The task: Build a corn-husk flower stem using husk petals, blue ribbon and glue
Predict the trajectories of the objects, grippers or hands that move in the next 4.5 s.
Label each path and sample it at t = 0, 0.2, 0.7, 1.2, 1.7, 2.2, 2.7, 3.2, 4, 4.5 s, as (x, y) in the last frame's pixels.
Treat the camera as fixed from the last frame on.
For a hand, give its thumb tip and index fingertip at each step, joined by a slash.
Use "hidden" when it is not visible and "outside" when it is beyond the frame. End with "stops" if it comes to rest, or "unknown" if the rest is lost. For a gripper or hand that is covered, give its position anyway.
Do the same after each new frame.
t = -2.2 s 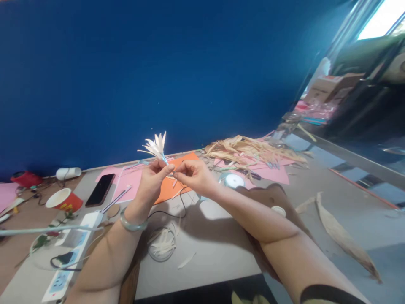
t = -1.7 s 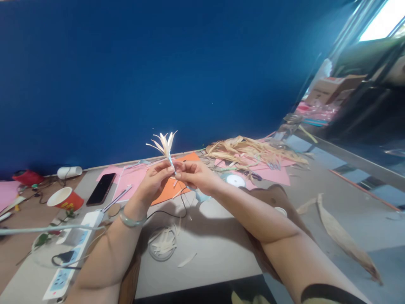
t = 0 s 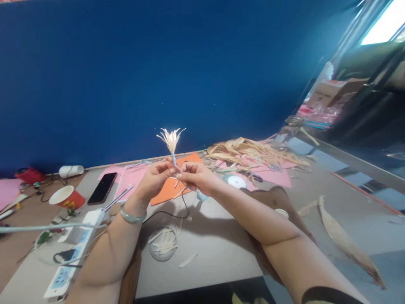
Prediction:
light blue ribbon: (198, 193) (199, 194) (200, 194) (202, 190) (195, 192) (194, 192) (191, 191) (188, 177) (201, 192) (197, 191)

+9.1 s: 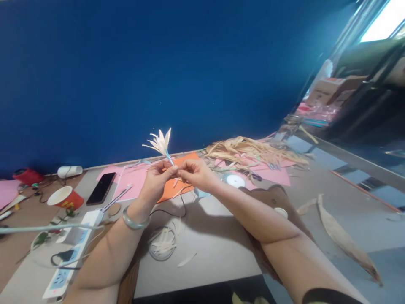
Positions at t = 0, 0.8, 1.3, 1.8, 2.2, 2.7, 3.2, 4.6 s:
corn-husk flower on a stem: (166, 154) (176, 148) (173, 152) (170, 153) (170, 155) (161, 151) stops
light blue ribbon: (196, 192) (197, 190) (195, 192) (196, 193) (196, 191) (173, 168) (172, 169) (200, 189)
left hand: (179, 166)/(173, 172) (180, 165)/(183, 163) (178, 165)/(176, 167) (178, 167)/(173, 169) (177, 170)/(173, 171) (169, 164)/(166, 166) (170, 165)/(166, 166) (172, 166)/(165, 165)
right hand: (174, 172)/(180, 175) (176, 165)/(181, 168) (174, 168)/(180, 172) (173, 172)/(179, 173) (174, 172)/(177, 175) (170, 179)/(175, 181) (174, 185)/(174, 186) (256, 172)/(257, 174)

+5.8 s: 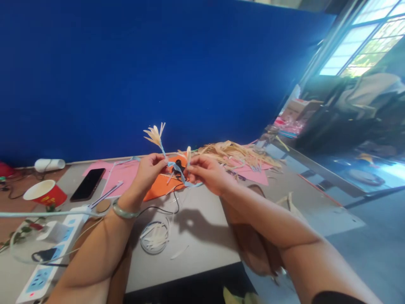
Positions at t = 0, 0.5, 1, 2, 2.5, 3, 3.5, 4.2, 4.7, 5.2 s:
corn-husk flower on a stem: (161, 148) (164, 148) (167, 150) (169, 152) (171, 152) (173, 153) (173, 153) (172, 155) stops
small corn-husk leaf strips: (189, 157) (172, 159) (174, 161) (176, 163) (178, 162) (178, 162) (177, 161) (176, 163) (173, 164) (174, 165)
left hand: (172, 160)/(166, 160) (174, 160)/(169, 163) (177, 162)/(171, 165) (177, 165)/(173, 167) (179, 166)/(176, 169) (177, 168)/(176, 170) (177, 169)/(175, 171) (178, 169)/(176, 172) (175, 170)/(174, 172) (176, 169)/(172, 171)
right hand: (187, 167)/(190, 165) (170, 167)/(175, 168) (171, 169)/(177, 171) (173, 170)/(180, 170) (174, 172)/(180, 171) (175, 172)/(178, 172) (174, 171)/(177, 171) (174, 172)/(179, 172) (174, 173)/(177, 176) (177, 174)/(179, 175)

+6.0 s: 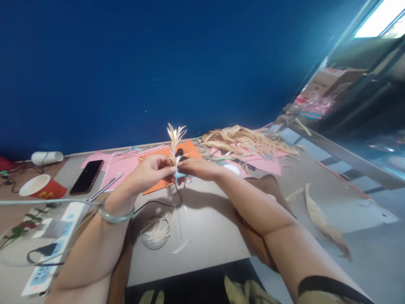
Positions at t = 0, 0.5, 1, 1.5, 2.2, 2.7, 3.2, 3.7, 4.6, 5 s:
corn-husk flower on a stem: (174, 149) (170, 147) (170, 145) (171, 143) (165, 146) (164, 145) (170, 139) (171, 137) (168, 141) (167, 138)
light blue ribbon: (180, 175) (176, 171) (179, 170) (187, 166) (186, 165) (189, 162) (196, 181) (196, 180) (200, 182) (196, 184)
small corn-husk leaf strips: (175, 160) (175, 158) (176, 154) (178, 150) (175, 148) (174, 146) (174, 151) (173, 148) (179, 146) (177, 148)
left hand: (182, 168)/(178, 173) (178, 164)/(173, 169) (177, 163)/(174, 165) (175, 159)/(174, 160) (178, 154)/(176, 158) (183, 163)/(182, 158) (180, 162)/(184, 160) (183, 157)/(176, 161) (181, 161)/(178, 156) (178, 163)/(180, 164)
right hand: (175, 166)/(176, 176) (174, 169)/(182, 171) (174, 165)/(181, 167) (177, 163)/(178, 166) (179, 160)/(181, 164) (179, 160)/(181, 164) (178, 165)/(185, 168) (176, 159)/(182, 163) (176, 161)/(180, 164) (177, 164)/(183, 167)

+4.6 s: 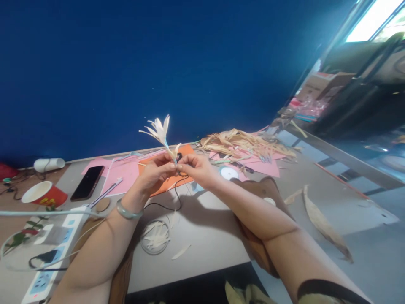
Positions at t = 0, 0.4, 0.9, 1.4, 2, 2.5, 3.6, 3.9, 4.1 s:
corn-husk flower on a stem: (166, 146) (165, 143) (165, 144) (172, 142) (177, 141) (193, 135) (191, 139) (184, 144) (178, 147)
small corn-husk leaf strips: (177, 151) (175, 153) (171, 152) (170, 153) (172, 152) (182, 144) (183, 143) (182, 154) (179, 159)
left hand: (179, 165)/(176, 161) (176, 167)/(178, 168) (177, 162)/(172, 163) (180, 160)/(171, 163) (179, 161)/(173, 163) (182, 163)/(180, 171) (180, 166)/(177, 155) (175, 165)/(182, 168) (175, 171)/(178, 174)
right hand: (174, 165)/(178, 169) (175, 168)/(181, 171) (175, 166)/(179, 167) (174, 166)/(179, 167) (175, 167)/(177, 169) (180, 162)/(185, 163) (177, 163)/(183, 166) (174, 175)/(180, 175) (173, 180)/(179, 179)

